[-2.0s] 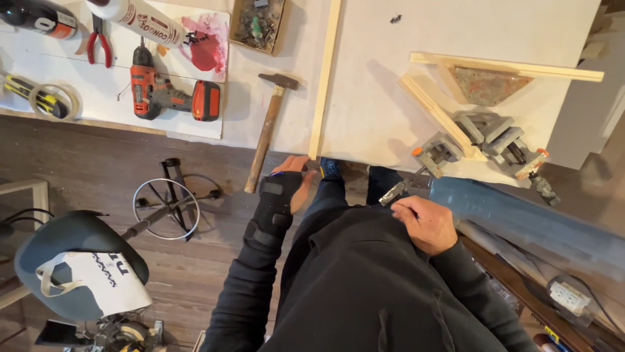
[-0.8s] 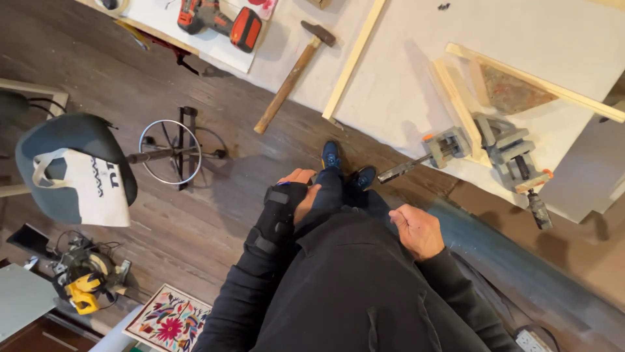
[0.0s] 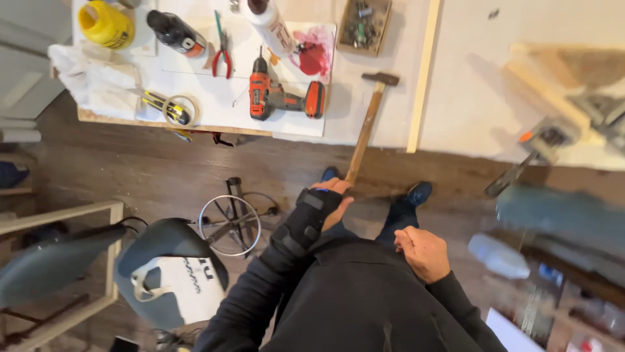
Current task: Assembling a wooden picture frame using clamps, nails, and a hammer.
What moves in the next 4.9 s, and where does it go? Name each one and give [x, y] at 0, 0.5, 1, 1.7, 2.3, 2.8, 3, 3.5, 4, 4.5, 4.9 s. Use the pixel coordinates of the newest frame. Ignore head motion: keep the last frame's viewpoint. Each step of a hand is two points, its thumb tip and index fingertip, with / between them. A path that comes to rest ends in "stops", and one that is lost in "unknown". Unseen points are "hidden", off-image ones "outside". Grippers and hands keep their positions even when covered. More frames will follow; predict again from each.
yellow and black utility knife: [166, 107] [166, 107] hidden hidden [570, 186] outside outside [600, 163] [595, 166] [573, 168] [579, 167]
left hand: [350, 198]/[349, 185] [169, 104]/[159, 97] [171, 105]/[157, 101] [237, 139]/[236, 111] [598, 191]/[612, 162] [542, 114]/[576, 116] [544, 119]/[573, 114] [543, 128]/[564, 110] stops
right hand: [400, 233]/[401, 239] [377, 272]/[379, 267] [371, 272]/[374, 266] [403, 216]/[407, 200] [595, 193]/[607, 175] [624, 164]/outside [609, 154]/outside [591, 135]/[612, 132] [589, 140]/[604, 137] [574, 142]/[585, 140] [575, 140]/[585, 138]

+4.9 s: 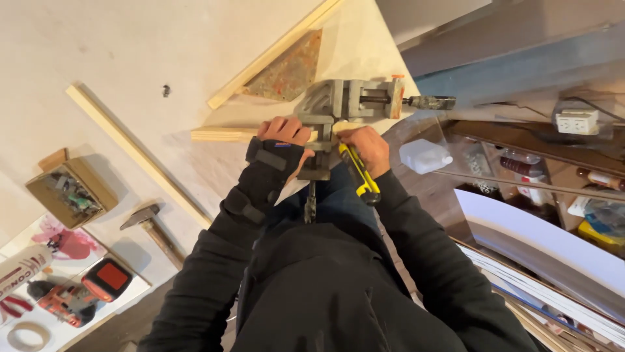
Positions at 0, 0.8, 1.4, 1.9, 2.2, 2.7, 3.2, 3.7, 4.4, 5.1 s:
yellow and black utility knife: [358, 172] [356, 185] [360, 185] [362, 175] [403, 164] [394, 181] outside hidden hidden hidden
short thick wooden piece: [249, 134] [249, 134] [249, 134] [249, 134] [249, 134] [249, 134] [249, 134] [249, 134] [257, 133] [284, 146]
left hand: [309, 157]/[307, 136] [309, 158]/[305, 137] [308, 159]/[304, 137] [307, 157]/[303, 135] [336, 171]/[323, 147] [284, 164]/[289, 166] [211, 205]/[217, 213] [260, 198]/[269, 196] [260, 144]/[264, 126] [289, 160]/[290, 142]
right hand: [344, 142]/[347, 140] [347, 156]/[345, 149] [348, 150]/[351, 145] [342, 150]/[346, 147] [358, 160]/[367, 159] [349, 175]/[355, 174] [276, 65]/[283, 67] outside [371, 122]/[368, 77] [364, 92]/[336, 58]

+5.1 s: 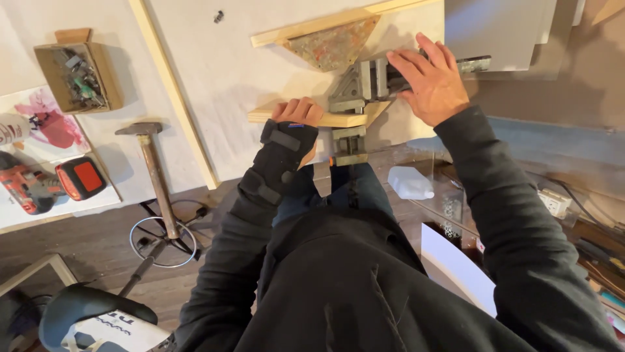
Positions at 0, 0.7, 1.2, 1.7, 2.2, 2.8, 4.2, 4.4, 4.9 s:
long wooden frame strip: [352, 15] [362, 10] [427, 37] [394, 38] [393, 21] [374, 47] [368, 55] stops
paint-stained triangular board: [332, 45] [332, 45] [336, 45] [299, 34] [289, 36] stops
thin wooden frame strip: hidden hidden hidden hidden hidden [158, 40] [251, 121] [252, 113] [287, 111]
left hand: [309, 133]/[318, 116] [291, 138]/[298, 113] [314, 92]/[319, 51] [283, 41]/[279, 6] outside [159, 89]/[161, 68] [187, 177]/[200, 147] [184, 169]/[196, 138] [222, 135]/[243, 112]
right hand: [402, 99]/[393, 56] [427, 1]/outside [418, 41]/[435, 33] [385, 69]/[396, 65] [383, 59]/[392, 54] [371, 43]/[384, 34] [358, 47]/[372, 51] [336, 132]/[342, 119] [346, 134]/[343, 119]

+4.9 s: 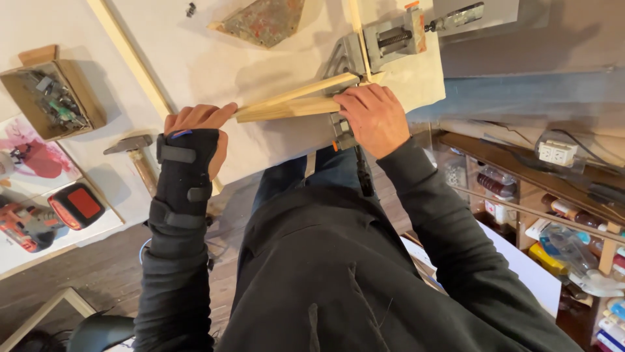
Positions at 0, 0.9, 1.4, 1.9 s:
short thick wooden piece: [296, 110] [321, 116] [326, 112] [326, 112]
paint-stained triangular board: [262, 22] [262, 22] [273, 21] [333, 60]
thin wooden frame strip: [278, 99] [292, 114] stops
left hand: [215, 136]/[233, 108] [239, 140]/[255, 116] [257, 16]/outside [322, 71]/[329, 17]
right hand: [344, 114]/[339, 98] [372, 106]/[363, 92] [391, 37]/[398, 22] outside/[339, 6]

